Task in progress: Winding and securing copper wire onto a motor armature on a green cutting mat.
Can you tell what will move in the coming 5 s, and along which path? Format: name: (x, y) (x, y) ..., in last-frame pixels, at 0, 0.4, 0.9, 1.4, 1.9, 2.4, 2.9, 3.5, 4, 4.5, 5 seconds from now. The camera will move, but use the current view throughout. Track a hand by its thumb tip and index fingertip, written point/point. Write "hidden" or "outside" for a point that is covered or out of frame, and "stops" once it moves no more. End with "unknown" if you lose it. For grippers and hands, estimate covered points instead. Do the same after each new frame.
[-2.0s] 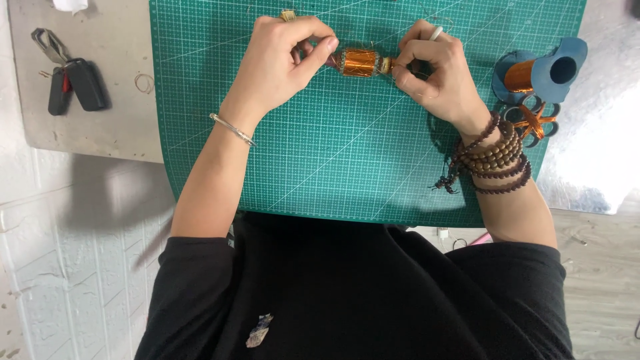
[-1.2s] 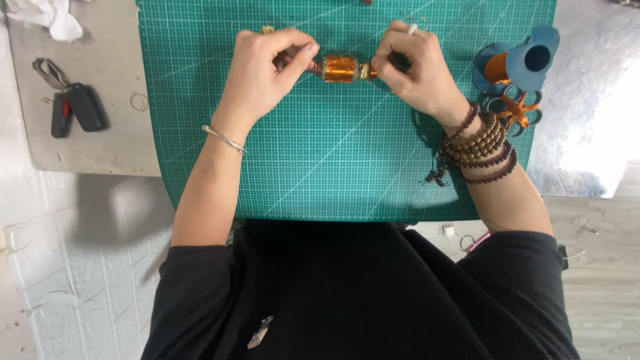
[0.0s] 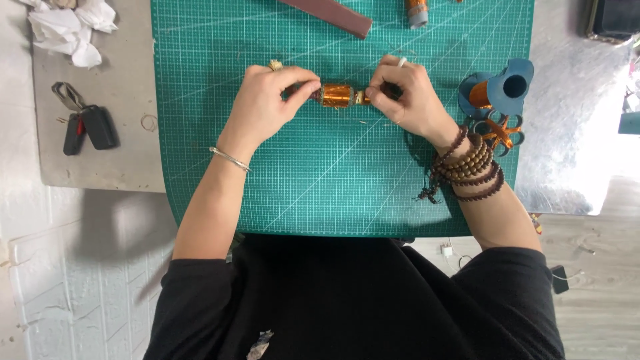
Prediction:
thin strand of copper wire: hidden hidden hidden hidden (349, 118) (350, 120) (349, 123) (330, 130) (323, 139) (324, 138) (335, 138)
left hand: (318, 83)/(319, 83) (314, 79)/(313, 83) (317, 80)/(314, 82) (319, 84)/(313, 87) (317, 93)/(314, 91) (315, 94)/(313, 93) (315, 92)/(310, 93) (318, 92)/(320, 89) (322, 95)/(322, 95) (315, 89)/(314, 92) (314, 89)/(312, 90)
right hand: (370, 90)/(377, 99) (371, 91)/(376, 98) (372, 91)/(377, 98) (369, 92)/(377, 100) (369, 92)/(376, 99) (370, 92)/(376, 100) (368, 94)/(375, 101) (374, 94)/(373, 102) (329, 96)/(329, 100) (350, 106)/(353, 104) (351, 101)/(357, 77)

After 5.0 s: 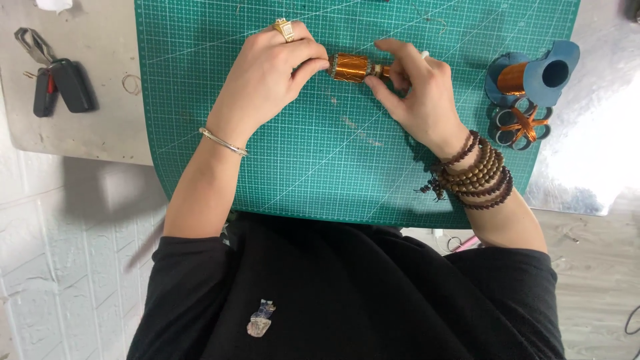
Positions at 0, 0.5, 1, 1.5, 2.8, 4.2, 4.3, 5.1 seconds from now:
thin strand of copper wire: (346, 119) (344, 122) (334, 124) (339, 123) (333, 128) (344, 131) stops
left hand: (327, 59)/(325, 60) (328, 62)/(325, 63) (328, 60)/(324, 64) (330, 59)/(326, 64) (325, 65)/(324, 67) (324, 70)/(320, 70) stops
right hand: (368, 77)/(378, 49) (368, 79)/(370, 60) stops

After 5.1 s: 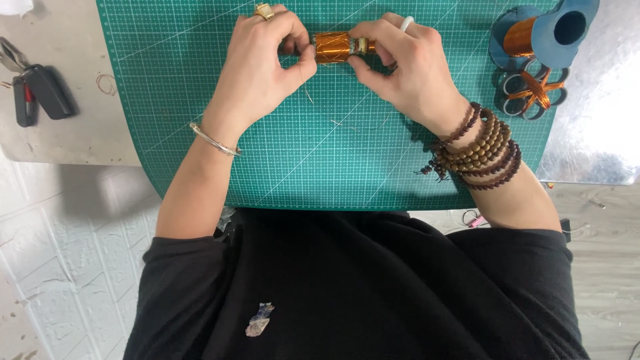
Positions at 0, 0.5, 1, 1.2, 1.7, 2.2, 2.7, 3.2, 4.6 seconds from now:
copper-wound motor armature: (332, 47) (333, 47) (334, 48) (334, 46) (338, 34) stops
thin strand of copper wire: (333, 121) (326, 117) (323, 115) (314, 120) (334, 104) (336, 104) (338, 20) (341, 94) (333, 88)
left hand: (310, 51)/(302, 55) (310, 47)/(309, 52) (305, 43)/(301, 48) (314, 45)/(310, 49) (334, 66)/(332, 63) (319, 45)/(323, 49) (272, 42)/(273, 33) (345, 51)/(362, 12) (331, 95)/(333, 96)
right hand: (352, 56)/(353, 36) (352, 55)/(354, 37) (353, 56)/(354, 36) (366, 50)/(365, 27) (345, 57)/(348, 69) (400, 49)/(396, 56) outside/(472, 4) (464, 24)/(456, 34) (338, 90)/(342, 87)

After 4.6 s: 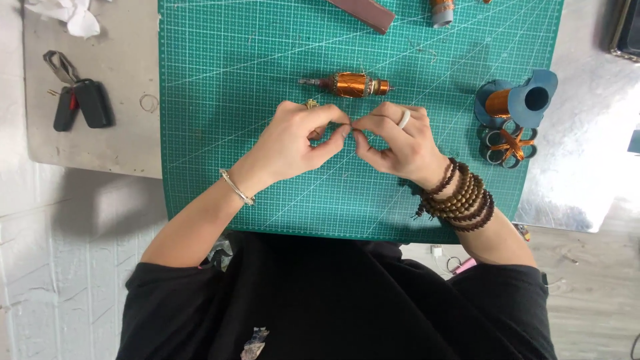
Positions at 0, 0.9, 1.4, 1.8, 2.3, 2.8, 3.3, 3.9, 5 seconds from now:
thin strand of copper wire: (351, 126) (348, 121) (342, 113) (332, 125) (331, 124) (332, 123) (335, 132) (335, 136) (334, 139)
left hand: (349, 131)/(349, 132) (340, 133)/(344, 134) (319, 92)/(325, 92) (325, 82)/(319, 82) (322, 83)/(319, 82) (324, 88)/(319, 87) stops
right hand: (354, 128)/(358, 126) (373, 119)/(367, 126) (368, 95)/(375, 76) (363, 106)/(374, 91) stops

